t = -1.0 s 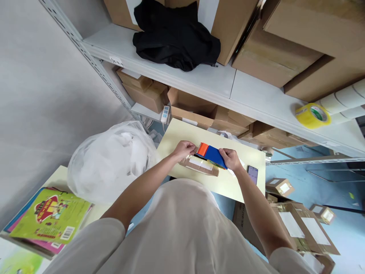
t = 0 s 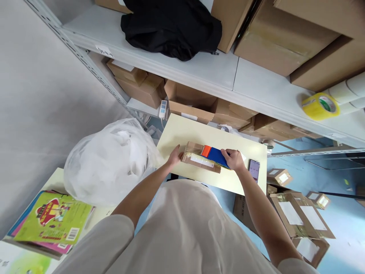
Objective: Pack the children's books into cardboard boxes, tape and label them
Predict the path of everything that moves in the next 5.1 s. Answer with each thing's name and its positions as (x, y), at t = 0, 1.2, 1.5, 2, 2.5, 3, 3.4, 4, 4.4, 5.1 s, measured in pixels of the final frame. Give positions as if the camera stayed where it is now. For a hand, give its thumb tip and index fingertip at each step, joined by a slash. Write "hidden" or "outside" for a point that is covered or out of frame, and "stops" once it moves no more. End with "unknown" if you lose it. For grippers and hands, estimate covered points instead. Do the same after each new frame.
blue and orange tape dispenser: (215, 156) (229, 159) (230, 160) (234, 163) (230, 166) (226, 164) (227, 164) (223, 165) (223, 165) (229, 164)
small flat cardboard box: (201, 158) (204, 153) (200, 151) (200, 151) (199, 151) (197, 151) (199, 152) (198, 158) (200, 150) (197, 150)
left hand: (184, 150)/(181, 144) (195, 165)/(201, 143) (215, 171)/(218, 149) (211, 175)/(219, 159) (219, 174)/(220, 159) (187, 148)/(181, 137) (184, 152)/(184, 143) (187, 148)/(187, 143) (187, 149)/(184, 139) (208, 160)/(211, 142)
right hand: (221, 149)/(227, 160) (233, 156)/(235, 164) (234, 157)/(237, 165) (234, 159)/(239, 166) (233, 167)/(234, 173) (220, 173)/(221, 171) (211, 174)/(221, 159) (218, 154)/(214, 158) unknown

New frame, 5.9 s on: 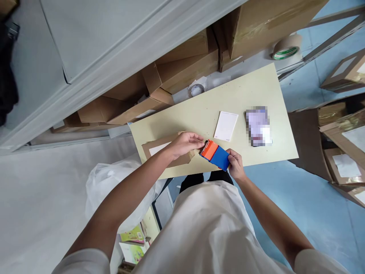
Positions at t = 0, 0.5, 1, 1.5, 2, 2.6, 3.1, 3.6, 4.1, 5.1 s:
blue and orange tape dispenser: (216, 155) (216, 153) (209, 158) (216, 162) (205, 170) (202, 173) (199, 175) (190, 149) (186, 135) (194, 176)
left hand: (206, 144)/(203, 141) (206, 144)/(204, 143) (199, 145)/(197, 144) (198, 143)/(196, 136) (187, 143)/(191, 135) (186, 146)/(193, 137) (169, 165)/(182, 154) (173, 142)/(174, 130) (178, 136)/(180, 122) (168, 133)/(164, 122)
right hand: (227, 155)/(224, 159) (228, 155)/(225, 159) (222, 159)/(221, 164) (221, 157)/(219, 167) (209, 165)/(203, 172) (206, 165)/(201, 173) (204, 170)/(198, 176) (200, 141)/(192, 145) (195, 128)/(197, 124) (201, 181)/(202, 161)

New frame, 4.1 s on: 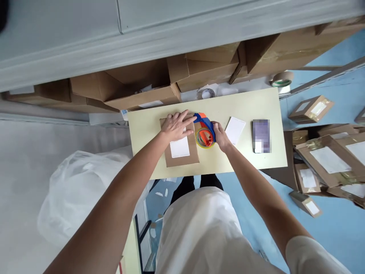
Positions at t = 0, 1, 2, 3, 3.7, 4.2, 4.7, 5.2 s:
blue and orange tape dispenser: (205, 130) (205, 171) (201, 171) (206, 156) (208, 142) (200, 138) (211, 134) (218, 140)
small flat cardboard box: (180, 142) (180, 143) (169, 137) (172, 131) (174, 136) (163, 138) (165, 140) (166, 143)
left hand: (192, 132)/(195, 118) (182, 126)/(177, 115) (179, 140)/(174, 119) (180, 138)/(173, 109) (170, 138)/(150, 122) (186, 138)/(180, 119) (188, 146)/(184, 126) (191, 143)/(184, 124)
right hand: (211, 126)/(209, 124) (207, 181)/(209, 161) (204, 181)/(205, 161) (211, 165)/(205, 147) (211, 153)/(209, 136) (206, 148)/(203, 134) (212, 128)/(202, 128) (222, 139)/(208, 135)

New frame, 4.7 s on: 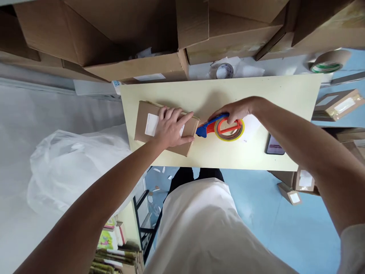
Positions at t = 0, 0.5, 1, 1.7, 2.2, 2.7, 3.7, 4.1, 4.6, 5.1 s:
blue and orange tape dispenser: (221, 126) (231, 138) (256, 109) hidden hidden hidden hidden hidden hidden hidden
small flat cardboard box: (167, 129) (160, 142) (149, 174) (146, 184) (149, 182) (145, 180) (151, 202) (167, 183) (176, 186) (214, 222)
stack of white labels: (246, 132) (246, 132) (246, 132) (246, 132) (246, 132) (246, 132) (246, 132) (246, 132) (246, 132) (248, 125)
left hand: (193, 138)/(192, 114) (197, 136)/(191, 112) (164, 156)/(150, 129) (164, 157)/(147, 131) (163, 156)/(145, 131) (156, 161)/(152, 138) (156, 148)/(160, 144) (163, 144)/(166, 141) (164, 146)/(151, 131) (228, 156)/(232, 145)
right hand: (225, 120)/(212, 117) (238, 138)/(220, 129) unknown

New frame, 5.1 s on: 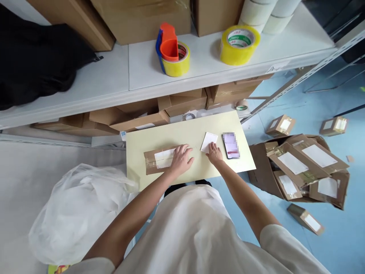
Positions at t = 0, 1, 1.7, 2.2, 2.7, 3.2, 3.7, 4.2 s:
white shipping label: hidden (210, 141) (207, 142) (200, 134) (196, 141) (194, 141) (191, 135) (183, 157)
left hand: (192, 158)/(193, 150) (207, 142)/(204, 142) (207, 139)/(207, 136) (202, 131)/(199, 121) (203, 138)/(202, 142) (201, 136)/(200, 139) (196, 127)/(195, 130) (173, 160)/(174, 153)
right hand: (208, 153)/(209, 144) (212, 150)/(210, 153) (209, 153)/(210, 146) (205, 143)/(206, 145) (205, 142)/(205, 146) (205, 145)/(204, 142) (209, 154)/(208, 144) (192, 152)/(197, 139)

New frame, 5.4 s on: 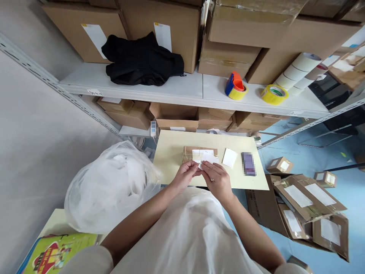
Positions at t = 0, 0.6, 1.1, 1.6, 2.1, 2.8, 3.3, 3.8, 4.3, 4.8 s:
white shipping label: (205, 160) (203, 159) (196, 153) (212, 153) (229, 146) (223, 155) (214, 157) (212, 163) (203, 161) (202, 156)
white label backing paper: hidden hidden hidden (200, 151) (196, 130) hidden hidden hidden hidden hidden
left hand: (199, 166)/(199, 168) (201, 168)/(200, 171) (203, 165)/(203, 170) (192, 146)/(191, 151) (182, 126)/(183, 128) (187, 121)/(187, 115) (210, 162)/(212, 165) (200, 162)/(198, 165) (192, 161)/(191, 164) (191, 157)/(190, 160)
right hand: (204, 172)/(197, 166) (204, 175)/(197, 169) (204, 166)/(201, 166) (223, 154)/(221, 157) (241, 153)/(240, 155) (231, 159)/(229, 161) (219, 160)/(217, 160) (226, 160)/(224, 162) (214, 158)/(213, 163) (210, 154)/(211, 157)

